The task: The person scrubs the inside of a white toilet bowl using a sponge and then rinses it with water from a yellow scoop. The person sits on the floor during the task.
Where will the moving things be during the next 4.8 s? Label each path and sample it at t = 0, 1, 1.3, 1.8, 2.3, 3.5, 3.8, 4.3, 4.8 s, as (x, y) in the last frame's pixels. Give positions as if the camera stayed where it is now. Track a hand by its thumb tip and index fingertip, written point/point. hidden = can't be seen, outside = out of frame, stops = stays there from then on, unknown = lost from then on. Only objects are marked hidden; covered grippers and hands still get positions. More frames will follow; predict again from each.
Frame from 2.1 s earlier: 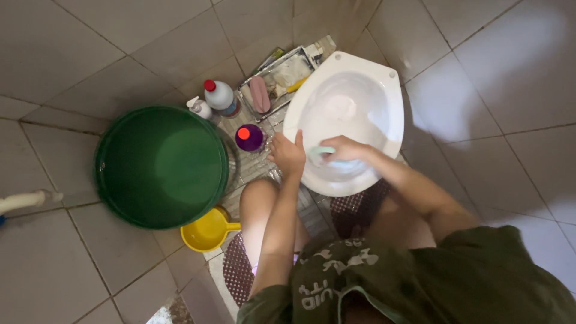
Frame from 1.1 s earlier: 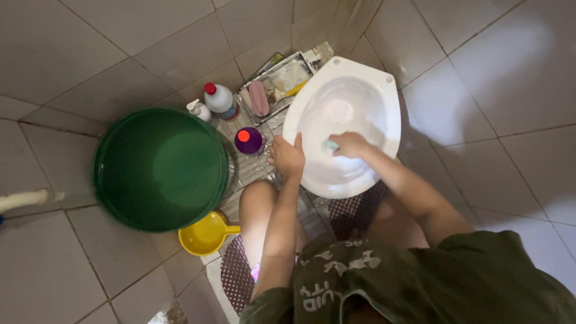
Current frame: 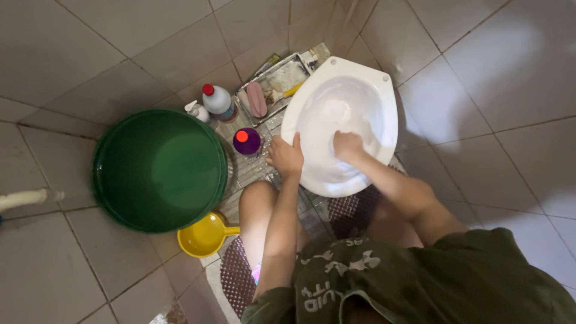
pale green scrubbing sponge: (337, 141) (347, 132) (344, 134) (342, 133) (341, 131) (337, 131) (331, 153) (330, 147) (330, 146)
right hand: (335, 150)/(340, 139) (346, 140)/(348, 137) (341, 145)/(345, 135) (352, 128)/(352, 125) (343, 138)/(343, 130) (335, 142)/(338, 133) (321, 154)/(326, 143) stops

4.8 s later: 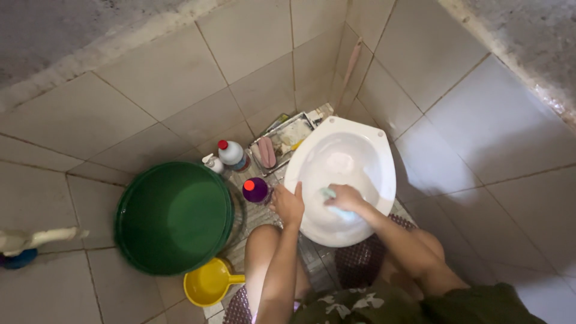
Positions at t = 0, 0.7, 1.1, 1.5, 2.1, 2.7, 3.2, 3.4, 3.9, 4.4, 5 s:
pale green scrubbing sponge: (334, 200) (316, 201) (322, 198) (320, 204) (333, 186) (326, 200) (335, 192) (334, 186) (323, 194) (328, 192) (349, 190)
right hand: (324, 204)/(329, 195) (308, 199)/(318, 195) (311, 195)/(321, 191) (313, 199)/(321, 195) (319, 196)/(330, 191) (316, 195)/(325, 191) (322, 193)/(334, 188) (323, 191)/(335, 186) (317, 186)/(328, 187) (321, 183)/(332, 183) (332, 184)/(344, 180)

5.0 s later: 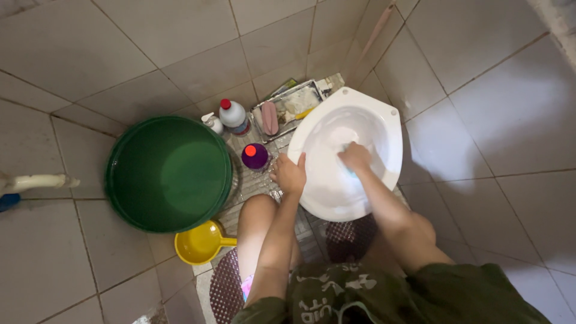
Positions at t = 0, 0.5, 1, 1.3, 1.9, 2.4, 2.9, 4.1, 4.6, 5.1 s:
pale green scrubbing sponge: (348, 163) (334, 153) (328, 160) (334, 154) (330, 161) (342, 158) (341, 158) (324, 171) (336, 172) (342, 161)
right hand: (332, 155)/(345, 152) (327, 153)/(340, 150) (325, 151)/(336, 152) (326, 155)/(338, 150) (319, 158)/(330, 158) (327, 161)/(339, 156) (336, 163)/(344, 157) (322, 167)/(329, 162) (325, 166)/(332, 166) (332, 167)/(338, 159)

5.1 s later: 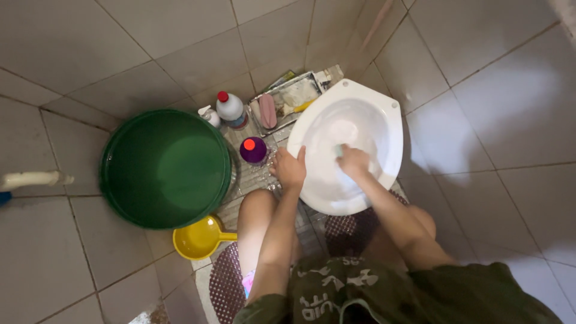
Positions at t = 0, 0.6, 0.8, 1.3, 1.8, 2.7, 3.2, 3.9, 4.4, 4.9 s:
pale green scrubbing sponge: (341, 155) (331, 171) (335, 156) (324, 172) (327, 170) (340, 166) (339, 153) (347, 161) hidden hidden
right hand: (331, 161)/(337, 153) (321, 163)/(328, 161) (327, 162)/(334, 154) (319, 169)/(327, 164) (319, 166)/(323, 164) (325, 163)/(334, 163) (331, 160)/(337, 152) (348, 167)/(349, 158) (363, 137)/(363, 139) (363, 137)/(363, 137)

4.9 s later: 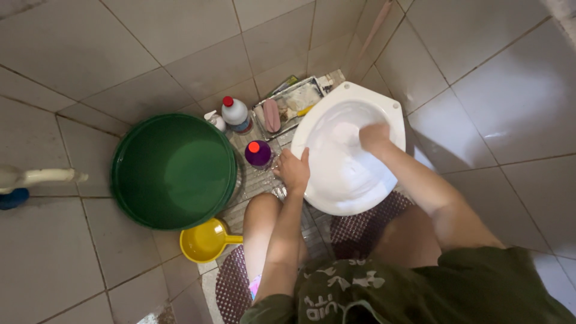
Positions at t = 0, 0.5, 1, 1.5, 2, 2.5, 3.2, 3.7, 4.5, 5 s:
pale green scrubbing sponge: hidden hidden (386, 133) (372, 110) (376, 114) (375, 108) (374, 111) (356, 109) (335, 117) (317, 142)
right hand: (366, 139)/(366, 140) (367, 142)/(366, 142) (368, 138)/(368, 138) (356, 125)/(356, 123) (361, 126)/(363, 124) (358, 124)/(360, 122) (358, 125)/(359, 125) (350, 123)/(350, 123) (335, 129)/(334, 128) (330, 142)/(333, 144)

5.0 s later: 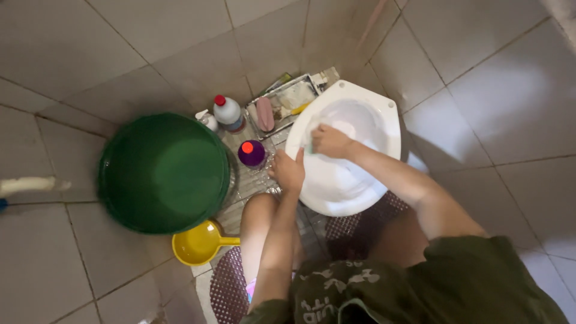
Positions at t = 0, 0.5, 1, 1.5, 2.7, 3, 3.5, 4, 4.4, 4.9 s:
pale green scrubbing sponge: (311, 141) (327, 119) (332, 119) (330, 123) (365, 117) (369, 121) (310, 160) (325, 153) (333, 149) (348, 151)
right hand: (325, 141)/(327, 143) (329, 133)/(329, 135) (335, 132)/(330, 132) (336, 128)/(332, 127) (358, 133)/(358, 132) (355, 131)/(354, 130) (308, 165)/(313, 163) (320, 145)/(330, 144) (326, 141)/(335, 144) (332, 146)/(340, 148)

